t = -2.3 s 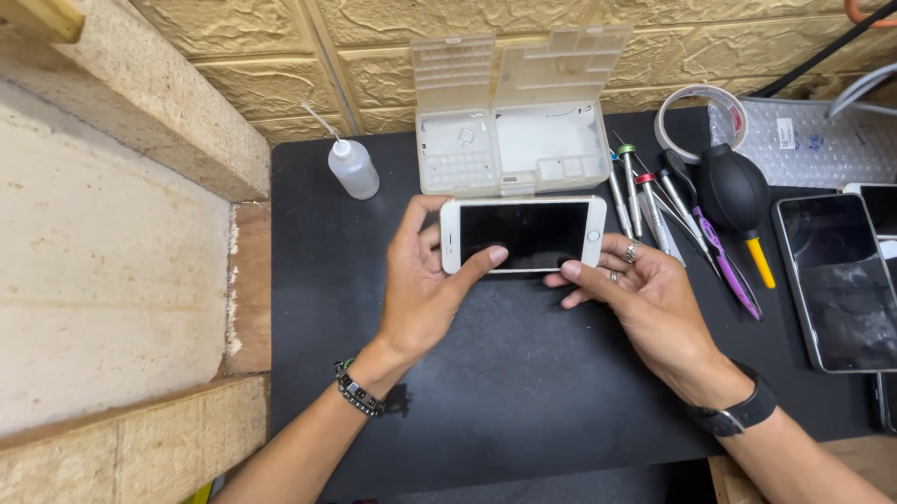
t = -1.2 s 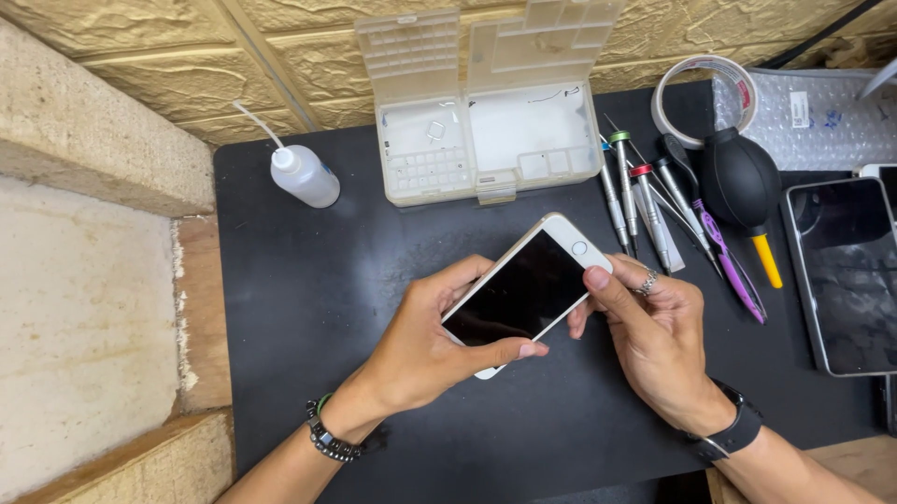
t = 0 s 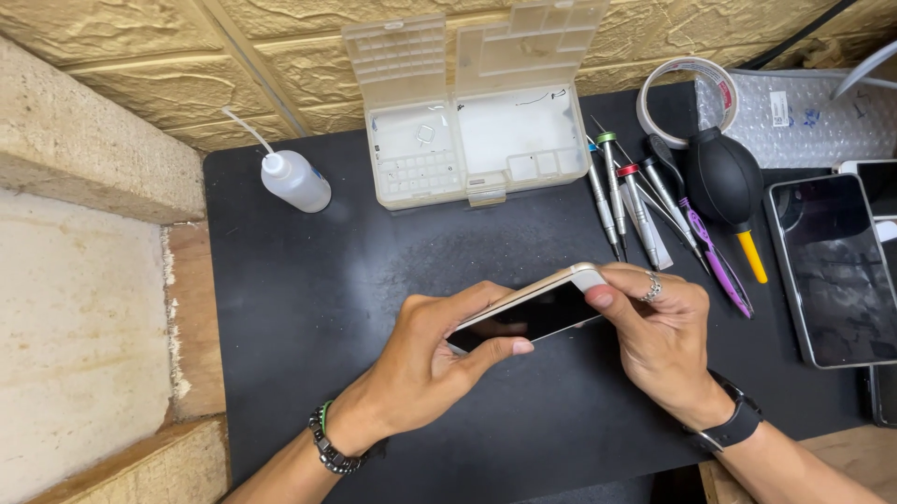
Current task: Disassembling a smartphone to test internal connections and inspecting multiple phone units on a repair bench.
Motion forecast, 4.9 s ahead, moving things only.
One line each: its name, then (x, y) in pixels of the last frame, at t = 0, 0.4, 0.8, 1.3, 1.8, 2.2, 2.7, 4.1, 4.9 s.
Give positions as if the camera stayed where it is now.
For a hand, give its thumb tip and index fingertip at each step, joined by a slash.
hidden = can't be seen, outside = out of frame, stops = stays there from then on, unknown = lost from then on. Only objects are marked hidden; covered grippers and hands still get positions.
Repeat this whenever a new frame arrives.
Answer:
white and gold smartphone: (526, 311) (538, 329) (538, 330) (548, 309) (550, 312) (549, 290) (552, 291) (535, 266) (524, 271)
left hand: (531, 340)/(533, 316) (529, 353)/(542, 322) (521, 343)/(537, 328) (502, 317)/(517, 317) (485, 304)/(507, 310) (487, 301)/(501, 248) (485, 296)/(501, 349) (498, 302)/(492, 364) (488, 293)/(485, 341)
right hand: (591, 288)/(576, 280) (585, 302)/(564, 291) (584, 314)/(563, 299) (619, 282)/(595, 270) (601, 284)/(587, 273) (620, 242)/(576, 251) (620, 245)/(578, 237) (623, 280)/(561, 322) (588, 277)/(568, 291)

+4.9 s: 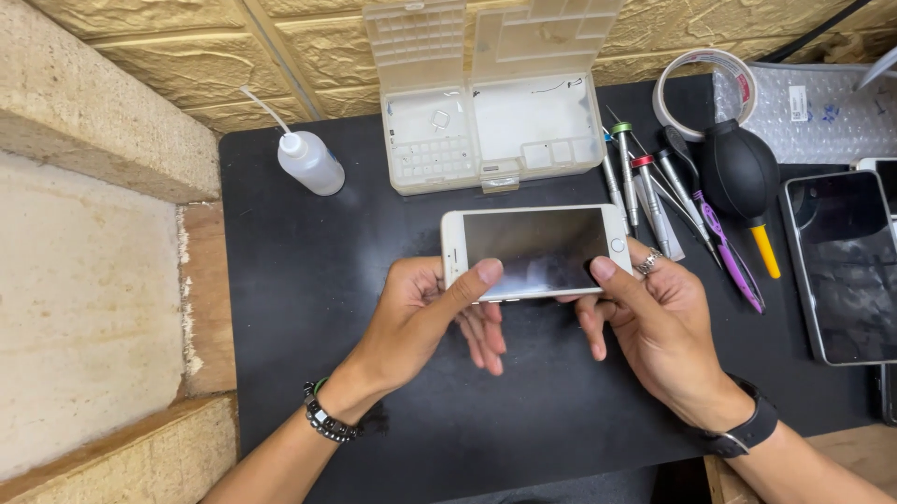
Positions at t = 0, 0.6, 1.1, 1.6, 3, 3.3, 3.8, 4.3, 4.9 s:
white and gold smartphone: (535, 253) (538, 256) (556, 263) (560, 294) (530, 317) (537, 318) (540, 306) (549, 322) (489, 281)
left hand: (499, 272)/(494, 321) (508, 295)/(503, 268) (491, 281)/(487, 251) (489, 285)/(500, 266) (509, 304)/(510, 305) (521, 316)/(525, 302) (520, 327)/(534, 308) (520, 329)/(522, 311) (463, 299)/(465, 285)
right hand: (599, 262)/(578, 276) (593, 269)/(587, 251) (598, 288)/(597, 279) (586, 314)/(589, 283) (577, 292)/(566, 258) (589, 269)/(581, 257) (581, 293)/(578, 275) (571, 325)/(569, 302) (545, 272)/(546, 227)

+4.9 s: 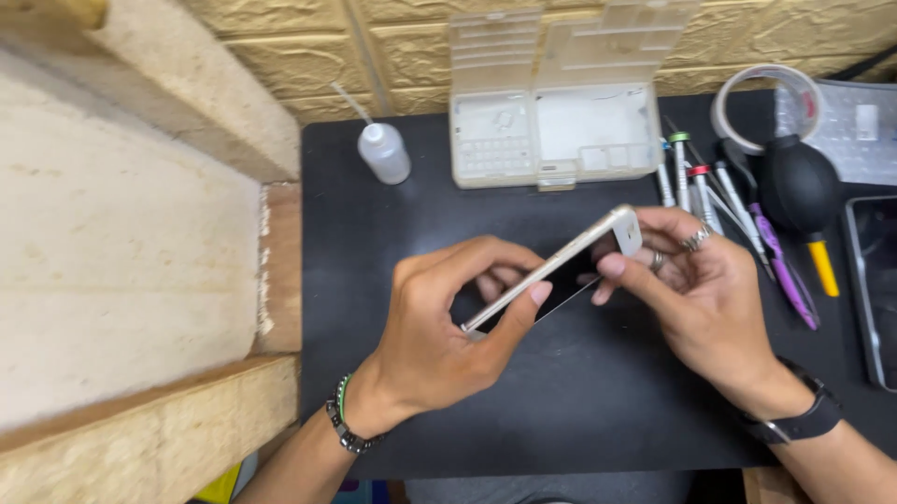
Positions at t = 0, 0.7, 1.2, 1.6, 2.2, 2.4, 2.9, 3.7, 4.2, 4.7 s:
white and gold smartphone: (554, 273) (380, 303) (383, 305) (390, 296) stops
black smartphone with cracked screen: outside outside outside outside outside outside outside (705, 329) (496, 224) (549, 306)
left hand: (542, 279)/(541, 269) (623, 474)/(562, 475) (629, 487)/(576, 481) (614, 457)/(568, 461) (624, 462)/(574, 468) (622, 455)/(571, 464) (618, 459)/(570, 464) (603, 335)/(584, 269) (491, 227)/(472, 194) (551, 262)/(552, 233)
right hand: (605, 271)/(608, 229) (386, 262)/(383, 236) (391, 261)/(389, 226) (514, 293)/(501, 246) outside outside outside (692, 392)/(738, 284) (559, 287)/(580, 196) (796, 134)/(808, 133)

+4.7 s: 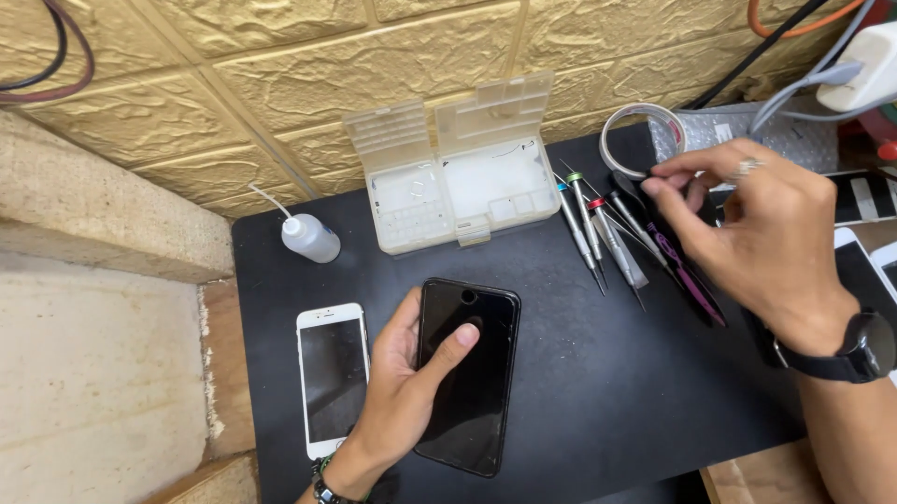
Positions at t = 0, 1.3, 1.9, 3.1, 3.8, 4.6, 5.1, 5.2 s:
black smartphone with cracked screen: (464, 375) (467, 372) (462, 358) (476, 347) (500, 366) (507, 376) stops
silver screwdriver with black cap: (634, 227) (631, 211) (585, 233) (545, 243) (679, 245) (701, 310) (700, 325) (694, 338)
left hand: (470, 325)/(470, 295) (482, 328)/(479, 302) (484, 329)/(467, 288) (502, 363)/(492, 317) (506, 381)/(526, 345) (509, 384)/(529, 355) stops
right hand: (656, 173)/(664, 172) (633, 209)/(642, 208) (601, 231)/(611, 224) (534, 257)/(564, 232) (633, 283)/(675, 245) (629, 319)/(668, 326) (606, 341)/(636, 329) (596, 348)/(627, 329)

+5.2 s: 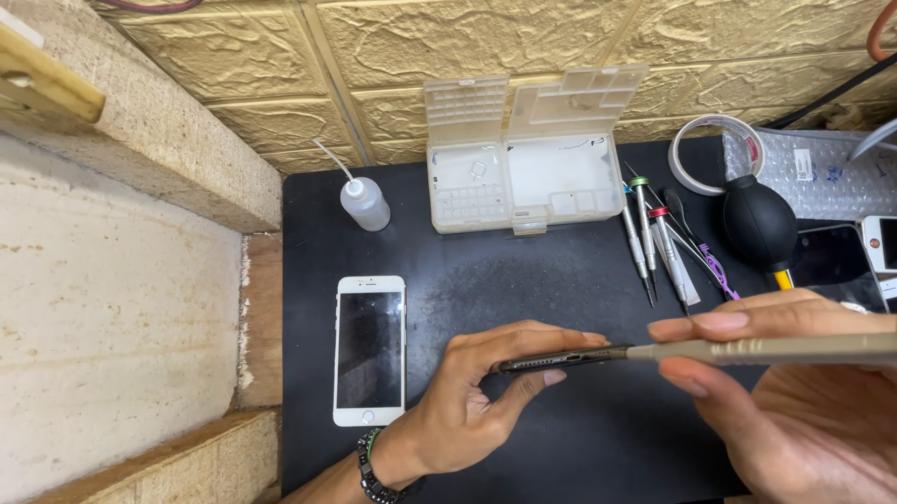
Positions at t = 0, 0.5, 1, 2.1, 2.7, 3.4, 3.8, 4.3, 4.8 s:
silver screwdriver with black cap: (771, 350) (694, 340) (715, 317) (713, 288) (721, 281) (739, 291) (722, 287) (715, 302) (712, 311)
right hand: (663, 346)/(702, 331) (716, 364)/(696, 335) (658, 340)/(813, 257) (626, 342)/(730, 248) (631, 330)/(669, 296) (645, 320)/(665, 305) (637, 331)/(740, 246) (644, 334)/(731, 252) (645, 328)/(704, 278)

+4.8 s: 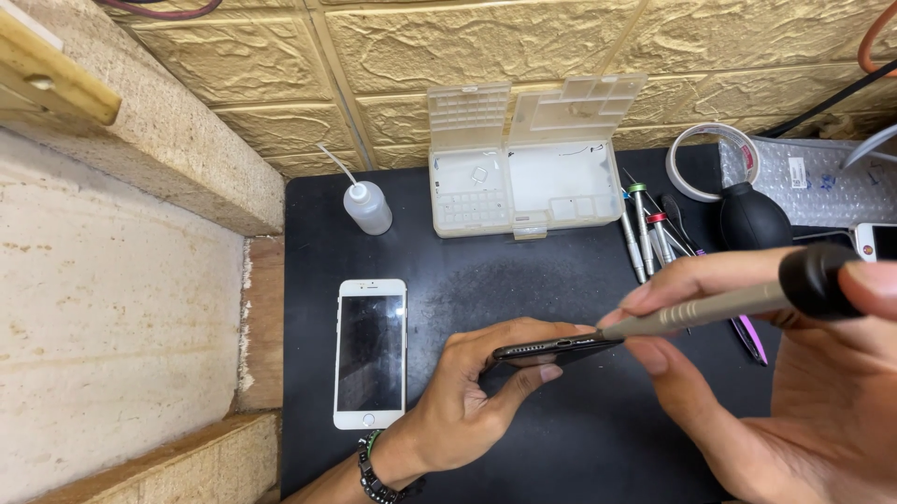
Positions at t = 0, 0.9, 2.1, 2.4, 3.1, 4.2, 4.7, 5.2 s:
black smartphone with cracked screen: (558, 350) (556, 349) (541, 357) (543, 361) (537, 359) (531, 351) (532, 336) (544, 347)
silver screwdriver with black cap: (708, 309) (742, 276) (597, 241) (593, 247) (604, 202) (575, 158) (628, 141) (735, 244)
left hand: (560, 364)/(585, 332) (558, 363)/(581, 332) (559, 371)/(567, 324) (559, 373)/(567, 331) (555, 365)/(551, 329) (552, 360)/(552, 323) (553, 351)/(548, 306) (557, 366)/(554, 324)
right hand: (643, 326)/(700, 276) (651, 309)/(663, 281) (592, 301)/(572, 294) (592, 297)/(575, 299) (599, 256)/(589, 244) (564, 183)/(555, 167) (634, 165)/(676, 69) (702, 270)/(685, 267)

